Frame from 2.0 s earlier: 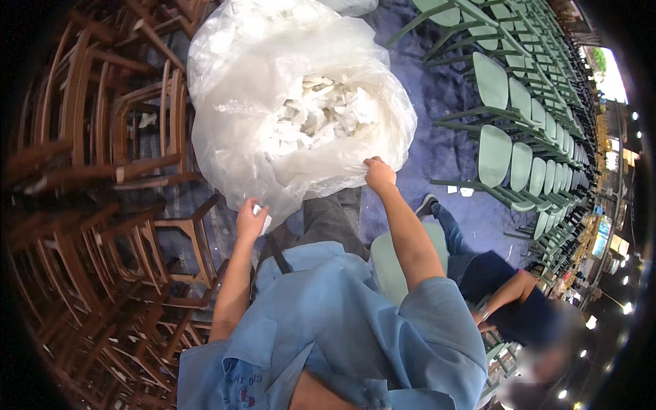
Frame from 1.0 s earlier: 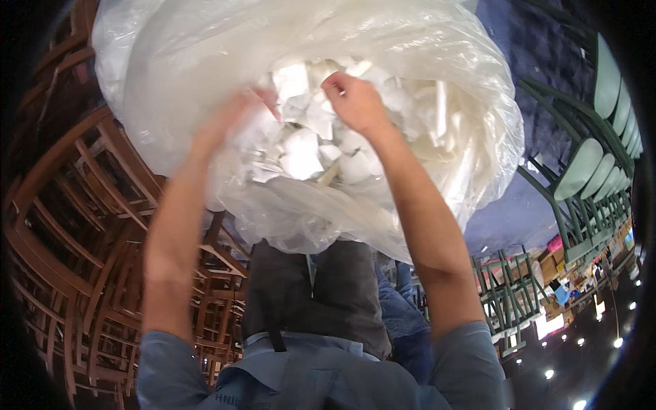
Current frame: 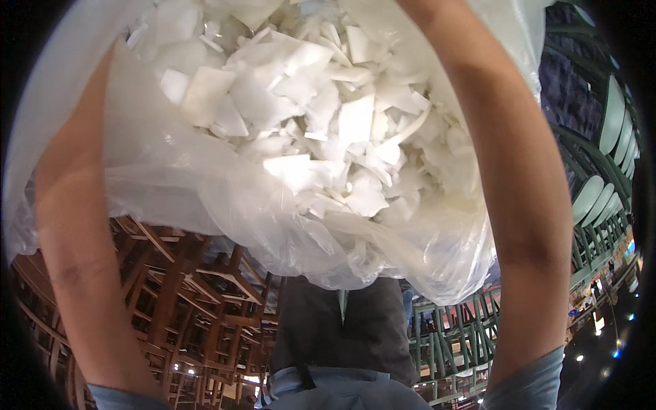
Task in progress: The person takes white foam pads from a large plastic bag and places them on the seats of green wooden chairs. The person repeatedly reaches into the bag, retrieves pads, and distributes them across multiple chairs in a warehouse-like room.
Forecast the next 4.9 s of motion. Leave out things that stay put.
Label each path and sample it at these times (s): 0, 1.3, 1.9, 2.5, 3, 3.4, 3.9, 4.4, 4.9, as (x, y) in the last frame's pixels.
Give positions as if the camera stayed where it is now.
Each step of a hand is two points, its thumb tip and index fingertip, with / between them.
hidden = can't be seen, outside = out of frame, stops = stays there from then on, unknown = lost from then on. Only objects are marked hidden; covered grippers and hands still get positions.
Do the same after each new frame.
large clear plastic bag of foam pads: (297, 128) (297, 159) (307, 163) stops
bunch of white foam pads: hidden hidden (305, 204) (285, 214) (255, 228) (270, 253) (245, 248) (267, 258) (271, 240)
left hand: (240, 19)/(231, 10) (185, 115)/(181, 107) (324, 219)/(320, 195) (293, 215)/(300, 205) (264, 233)/(257, 222) (278, 261)/(268, 245) (250, 248)/(265, 240) (283, 269)/(277, 251) (292, 264)/(283, 233)

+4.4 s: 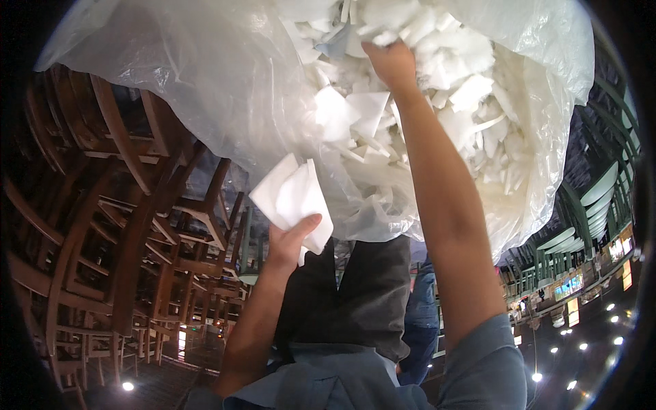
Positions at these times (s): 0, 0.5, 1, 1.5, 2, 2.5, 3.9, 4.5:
bunch of white foam pads: (292, 200) (319, 179) (293, 187) (290, 198) (318, 186) (326, 215) (310, 224) (307, 219)
left hand: (315, 217)/(304, 193) (347, 214)/(333, 173) (310, 199)/(298, 181) (308, 216)/(293, 193) (342, 204)/(329, 177) (337, 233)/(324, 200) (323, 233)/(298, 209) (335, 239)/(301, 205)
right hand: (361, 44)/(379, 43) (352, 204)/(358, 202) (429, 149)/(441, 145) (335, 125)/(350, 112) (349, 209)/(352, 194) (356, 161)/(354, 159) (480, 188)/(482, 183) (373, 248)/(368, 223)

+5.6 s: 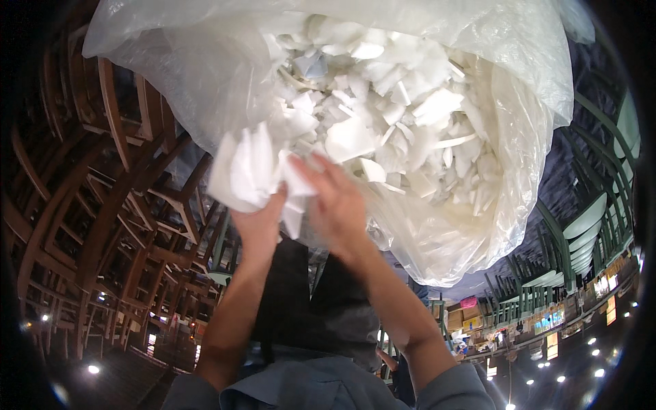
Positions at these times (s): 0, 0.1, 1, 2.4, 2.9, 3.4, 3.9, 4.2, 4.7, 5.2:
bunch of white foam pads: (254, 172) (261, 171) (242, 186) (268, 206) (270, 198) (268, 195) (275, 239) (283, 237) (235, 226) (223, 213)
left hand: (281, 184)/(248, 161) (289, 184)/(260, 159) (231, 187)/(247, 175) (275, 218)/(256, 198) (281, 209)/(255, 185) (293, 213)/(281, 190) (287, 250)/(277, 234) (295, 249)/(285, 229) (248, 243)/(229, 211) (235, 228)/(216, 198)
right hand: (311, 196)/(296, 159) (304, 204)/(286, 164) (356, 205)/(331, 171) (400, 42)/(406, 32) (449, 107)/(455, 94) (329, 239)/(311, 216) (400, 46)/(404, 35) (414, 89)/(420, 80) (387, 224)/(424, 202) (443, 198)/(455, 185)

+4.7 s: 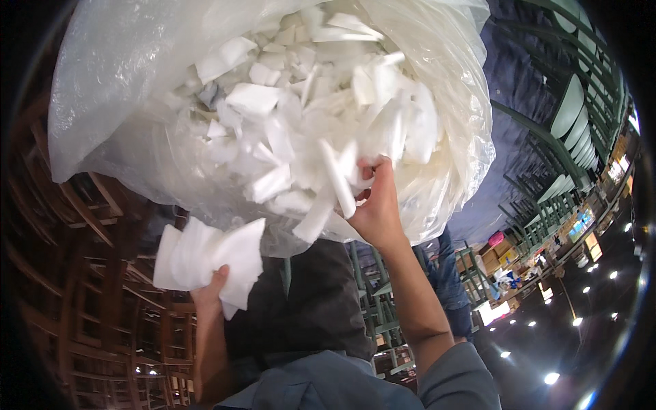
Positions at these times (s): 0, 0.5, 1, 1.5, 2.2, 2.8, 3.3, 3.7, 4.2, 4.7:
bunch of white foam pads: (210, 256) (193, 249) (182, 243) (223, 195) (224, 225) (197, 211) (187, 185) (206, 189) (175, 212) (203, 203)
left hand: (225, 266)/(201, 246) (207, 257)/(185, 238) (199, 247)/(177, 229) (253, 212)/(239, 183) (235, 243)/(219, 221) (210, 221)/(188, 205) (205, 202)/(190, 168) (202, 192)/(198, 180) (166, 215)/(168, 206) (207, 209)/(183, 198)
right hand: (332, 199)/(359, 162) (367, 150)/(373, 131) (375, 168)/(391, 157) (256, 202)/(264, 189) (308, 28)/(324, 18) (306, 120)/(308, 81) (247, 225)/(220, 180) (272, 236)/(251, 226) (361, 111)/(375, 98) (431, 111)/(435, 115)

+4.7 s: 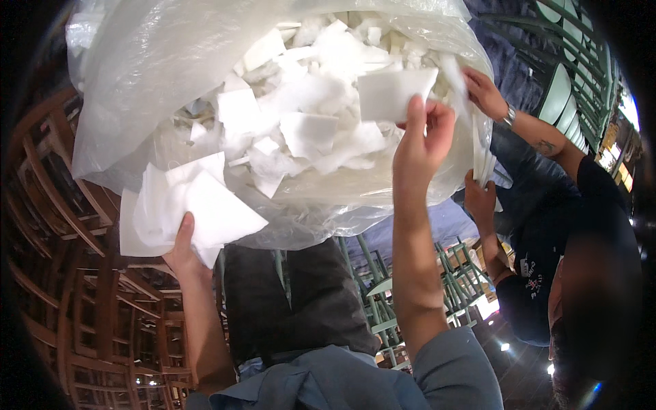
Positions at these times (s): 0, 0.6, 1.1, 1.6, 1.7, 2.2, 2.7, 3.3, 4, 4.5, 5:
bunch of white foam pads: (188, 208) (193, 198) (206, 213) (187, 215) (187, 212) (184, 197) (190, 192) (202, 221) (212, 226) (207, 220) (198, 227)
left hand: (191, 213)/(168, 204) (206, 218)/(191, 184) (204, 218)/(185, 204) (188, 223)/(168, 212) (189, 220)/(168, 207) (186, 227)/(174, 189) (190, 193)/(173, 174) (205, 231)/(177, 205) (211, 235)/(190, 212) (205, 229)/(184, 208) (197, 232)/(176, 213)
right hand: (414, 103)/(419, 107) (225, 233)/(224, 225) (340, 150)/(367, 117) (400, 146)/(405, 138) (395, 146)/(408, 137) (229, 228)/(197, 209) (285, 203)/(266, 185) (329, 80)/(329, 69) (338, 72)/(356, 65) (371, 75)/(390, 58) (364, 143)/(367, 109)

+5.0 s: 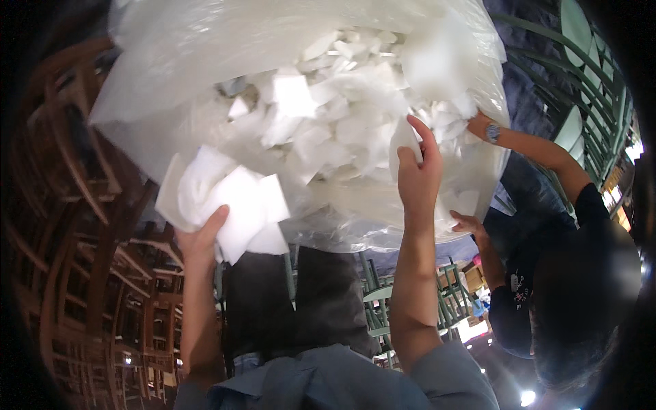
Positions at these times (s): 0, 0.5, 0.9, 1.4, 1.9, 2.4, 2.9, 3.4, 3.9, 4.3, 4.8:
bunch of white foam pads: (226, 203) (257, 334) (218, 339) (202, 314) (166, 261) (339, 335) (367, 352) (391, 337) (427, 340) (448, 320) (422, 336)
white foam pad: hidden hidden hidden (345, 196) (332, 303) (299, 338) (330, 369) (357, 356) (404, 355) (422, 342) (397, 349)
left hand: (225, 208)/(202, 185) (267, 353)/(246, 311) (218, 362)/(189, 310) (198, 321)/(153, 277) (160, 278)/(138, 233) (336, 349)/(358, 321) (375, 361)/(371, 346) (402, 340)/(394, 332) (435, 341)/(428, 337) (454, 322)/(449, 317) (427, 339)/(421, 335)
right hand: (403, 149)/(410, 119) (308, 351)/(318, 334) (349, 296)/(351, 278) (317, 220)/(357, 184) (373, 294)/(385, 275) (313, 339)/(313, 331) (326, 373)/(329, 366) (353, 359)/(354, 355) (402, 359)/(404, 352) (422, 344)/(421, 339) (397, 351)/(397, 348)

